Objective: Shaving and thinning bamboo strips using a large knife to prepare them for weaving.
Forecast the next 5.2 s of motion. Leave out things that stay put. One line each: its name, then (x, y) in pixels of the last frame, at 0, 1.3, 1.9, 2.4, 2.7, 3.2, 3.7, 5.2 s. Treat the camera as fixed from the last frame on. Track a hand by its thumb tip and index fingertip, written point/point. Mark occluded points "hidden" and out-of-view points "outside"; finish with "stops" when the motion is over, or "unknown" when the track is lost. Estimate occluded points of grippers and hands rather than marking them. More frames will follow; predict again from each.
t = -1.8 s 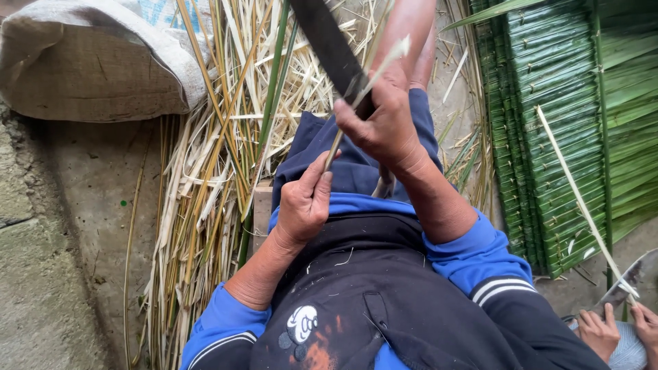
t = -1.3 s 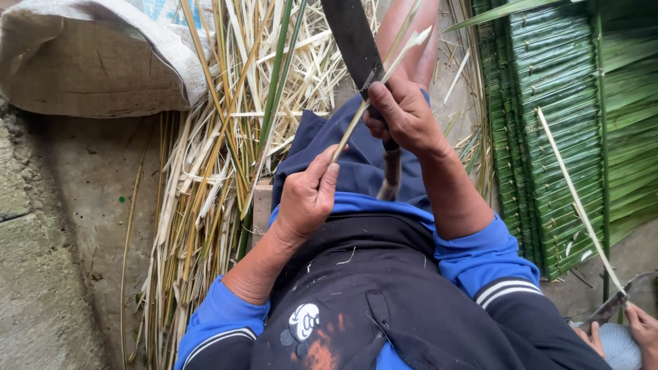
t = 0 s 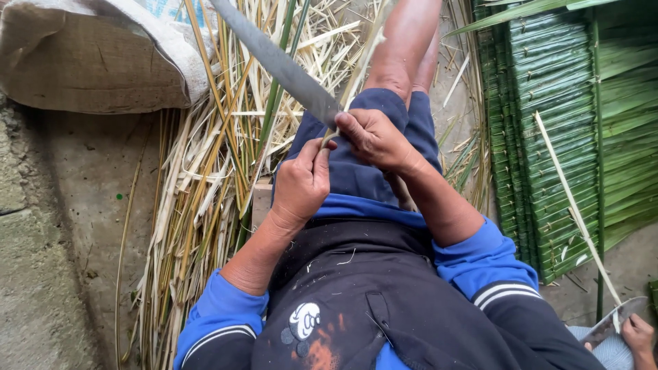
large knife with wooden handle: (333, 115) (363, 79) (362, 70) (360, 74) (360, 71) (358, 75) (350, 85) (355, 84)
long bamboo strip: (342, 108) (335, 112) (337, 115) (337, 113) (337, 114) (334, 112) (337, 109) (333, 120)
left hand: (323, 151)/(335, 147) (312, 173)/(313, 164) (319, 168)/(317, 155) (318, 161)/(314, 149) (318, 158)/(315, 147) (318, 152)/(315, 141) (328, 146)/(321, 137) (317, 170)/(324, 157)
right hand: (337, 116)/(350, 139) (364, 53)/(373, 94) (340, 86)/(359, 85) (341, 82)/(353, 86) (341, 82)/(357, 89) (334, 90)/(353, 89) (341, 90)/(363, 110) (325, 96)/(353, 95)

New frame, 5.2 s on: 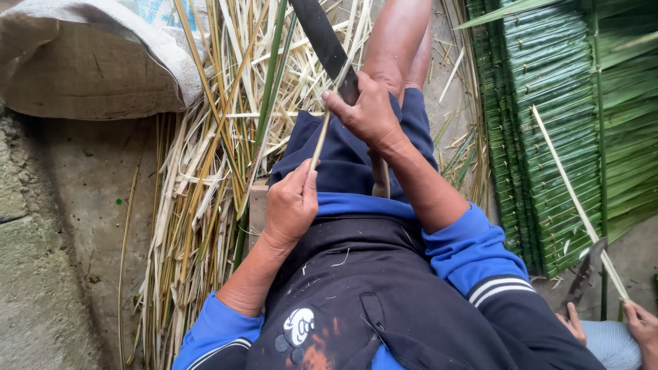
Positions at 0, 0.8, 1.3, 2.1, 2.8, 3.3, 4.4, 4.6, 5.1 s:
large knife with wooden handle: (347, 84) (349, 77) (346, 80) (345, 90) (343, 75) (346, 69) (354, 64) (346, 66) (337, 79)
long bamboo strip: (326, 121) (323, 110) (326, 106) (326, 102) (310, 114) (313, 120) (324, 115) (320, 116) (320, 107)
left hand: (311, 173)/(318, 159) (307, 152)/(312, 139) (312, 146)/(317, 137) (312, 140)/(318, 130) (296, 161)/(295, 152) (298, 183)/(300, 170) (306, 171)/(309, 160) (306, 168)/(310, 156) (308, 154)/(311, 144)
right hand: (318, 97)/(346, 96) (326, 92)/(346, 89) (341, 80)/(356, 104) (325, 97)/(349, 109) (326, 75)/(350, 103) (316, 85)/(338, 80) (337, 68)/(350, 79) (339, 65)/(346, 88) (333, 70)/(352, 106)

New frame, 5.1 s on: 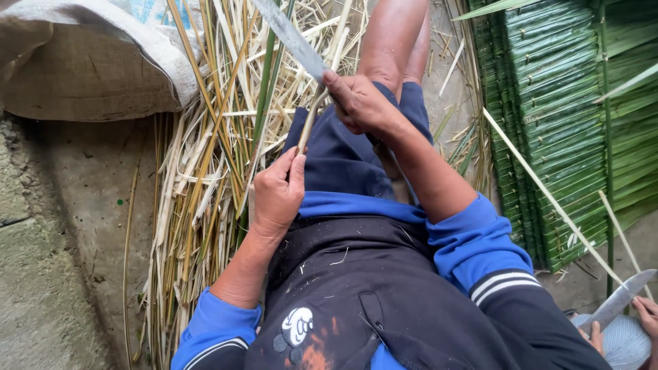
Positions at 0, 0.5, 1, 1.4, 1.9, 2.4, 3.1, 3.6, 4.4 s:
large knife with wooden handle: (329, 82) (320, 92) (322, 84) (314, 100) (304, 110) (348, 80) (354, 55) (314, 71) (299, 76)
long bamboo strip: (313, 111) (314, 104) (303, 116) (304, 122) (297, 115) (265, 96) (266, 120) (243, 175) (235, 209)
thin pale bamboo shaving: hidden hidden hidden hidden (335, 61) (361, 42) (375, 29) hidden hidden
left hand: (302, 158)/(304, 148) (305, 144)/(305, 132) (288, 167)/(304, 164) (291, 169)/(307, 166) (287, 159)/(301, 156) (257, 148)/(269, 140) (247, 188)/(245, 165) (223, 257)/(232, 235) outside/(217, 362)
right hand: (325, 74)/(345, 109) (322, 81)/(339, 118) (306, 89)/(330, 100) (306, 100)/(331, 123) (291, 119)/(323, 129) (345, 80)/(364, 109) (341, 53)/(339, 59) (315, 39)/(305, 68) (287, 61)/(290, 75)

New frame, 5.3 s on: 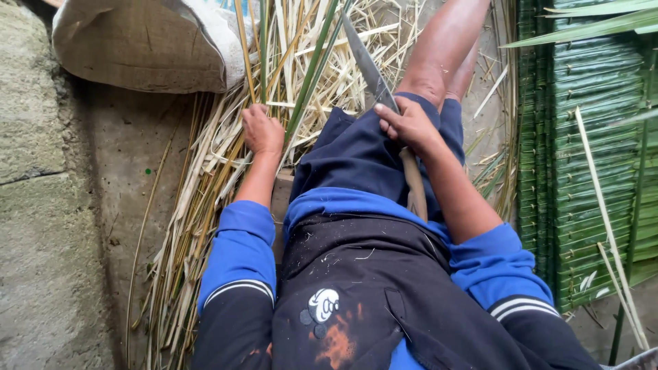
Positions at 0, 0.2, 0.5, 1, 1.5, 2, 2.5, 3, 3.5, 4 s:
large knife with wooden handle: (383, 98) (384, 101) (383, 107) (352, 112) (367, 108) (359, 108) (373, 85) (415, 49) (372, 98) (397, 66)
long bamboo strip: (263, 67) (261, 66) (255, 66) (313, 68) (358, 84) (363, 83) (362, 94) (355, 123) (351, 128) (346, 137)
left hand: (274, 120)/(265, 111) (265, 121)/(257, 111) (255, 113)/(252, 106) (302, 116)/(307, 105) (335, 129)/(343, 124) (339, 132)/(350, 134) (337, 141)/(348, 134) (324, 178)/(334, 166) (321, 173)/(333, 167) (305, 201)/(315, 193)
right hand: (378, 108)/(380, 111) (377, 117)/(379, 109) (379, 126)/(380, 107) (352, 133)/(362, 101) (363, 123)/(393, 116) (360, 121)/(392, 118) (374, 95)/(402, 98) (413, 56)/(411, 71) (379, 114)/(371, 99) (398, 74)/(398, 69)

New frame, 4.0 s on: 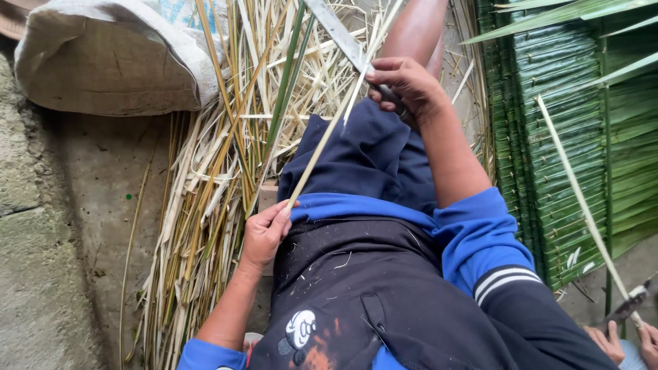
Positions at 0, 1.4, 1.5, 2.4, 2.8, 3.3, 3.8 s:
large knife with wooden handle: (365, 68) (326, 95) (320, 96) (308, 120) (304, 120) (370, 61) (357, 60)
long bamboo strip: (323, 142) (310, 126) (308, 126) (315, 110) (312, 119) (312, 148) (297, 168)
left hand: (288, 210)/(297, 201) (288, 174)/(299, 184) (285, 176)/(296, 187) (292, 152)/(308, 158) (288, 165)/(301, 176) (273, 217)/(281, 228) (254, 249)/(264, 257)
right hand: (366, 76)/(366, 71) (332, 105)/(332, 99) (329, 107)/(328, 101) (314, 135)/(310, 125) (323, 128)/(319, 122) (366, 69)/(360, 65) (358, 65)/(354, 61)

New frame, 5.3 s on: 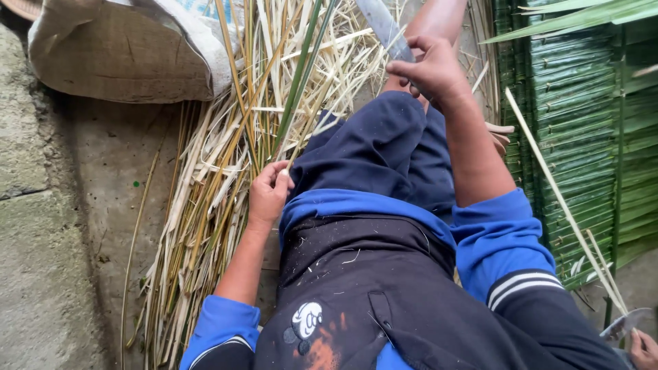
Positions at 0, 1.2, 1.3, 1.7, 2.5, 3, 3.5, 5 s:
large knife with wooden handle: (403, 57) (374, 83) (375, 72) (376, 70) (350, 102) (379, 131) (427, 93) (446, 34)
long bamboo strip: (307, 125) (359, 80) (360, 77) (340, 74) (343, 70) (271, 48) (331, 64) (363, 85)
left hand: (285, 173)/(290, 164) (341, 121)/(345, 111) (341, 118)/(342, 104) (327, 111)/(337, 108) (340, 104)/(336, 107) (267, 74)/(247, 56) (316, 102)/(316, 95) (338, 138)/(344, 121)
right hand: (394, 67)/(399, 50) (364, 87)/(370, 94) (365, 79)/(367, 91) (367, 66)/(372, 86) (354, 118)/(374, 62) (377, 145)/(387, 92) (408, 115)/(426, 88) (431, 43)/(439, 55)

